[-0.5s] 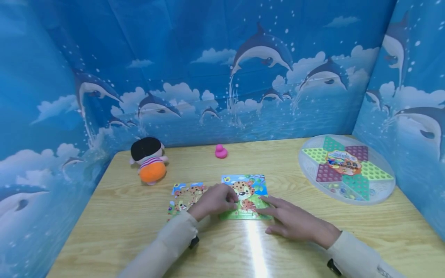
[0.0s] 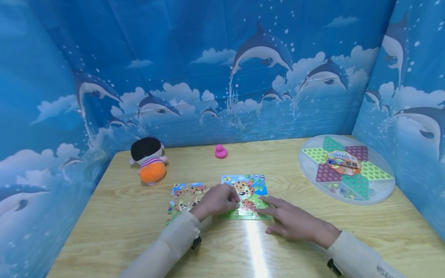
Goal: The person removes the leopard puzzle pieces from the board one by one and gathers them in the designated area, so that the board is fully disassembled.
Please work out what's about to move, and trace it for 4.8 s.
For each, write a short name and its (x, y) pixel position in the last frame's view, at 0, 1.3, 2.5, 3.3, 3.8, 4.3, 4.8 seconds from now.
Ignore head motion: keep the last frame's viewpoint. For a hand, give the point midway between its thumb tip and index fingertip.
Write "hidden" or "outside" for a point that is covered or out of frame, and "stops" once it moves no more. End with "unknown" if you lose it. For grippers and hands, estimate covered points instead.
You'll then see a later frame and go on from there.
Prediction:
leopard body and grass puzzle piece: (245, 208) (243, 207) (199, 219) (193, 225) stops
left hand: (238, 206) (237, 201) (194, 212) (186, 220) (198, 211) (220, 203) (244, 194)

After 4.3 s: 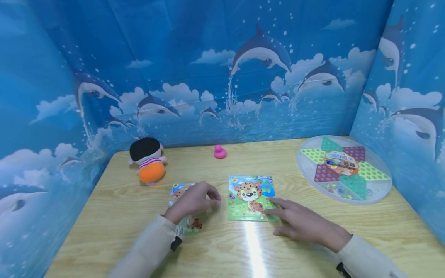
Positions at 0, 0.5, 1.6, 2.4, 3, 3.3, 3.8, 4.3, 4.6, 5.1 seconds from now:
blue corner puzzle piece: (266, 185) (266, 185) (266, 185) (262, 183) (233, 183) (219, 186) (215, 187) stops
left hand: (219, 204) (243, 194) (259, 189) (254, 186) (227, 187) (214, 189) (209, 190) (212, 188) (220, 190) (245, 195)

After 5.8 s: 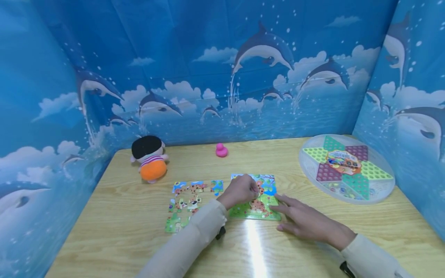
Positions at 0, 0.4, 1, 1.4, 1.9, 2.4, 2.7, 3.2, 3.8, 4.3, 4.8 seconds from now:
blue and green edge puzzle piece: (268, 194) (268, 194) (265, 193) (248, 193) (226, 197) (214, 199) stops
left hand: (254, 197) (256, 196) (255, 192) (240, 191) (214, 194) (204, 200) (205, 200) (224, 198) (257, 204) (264, 206) (258, 205)

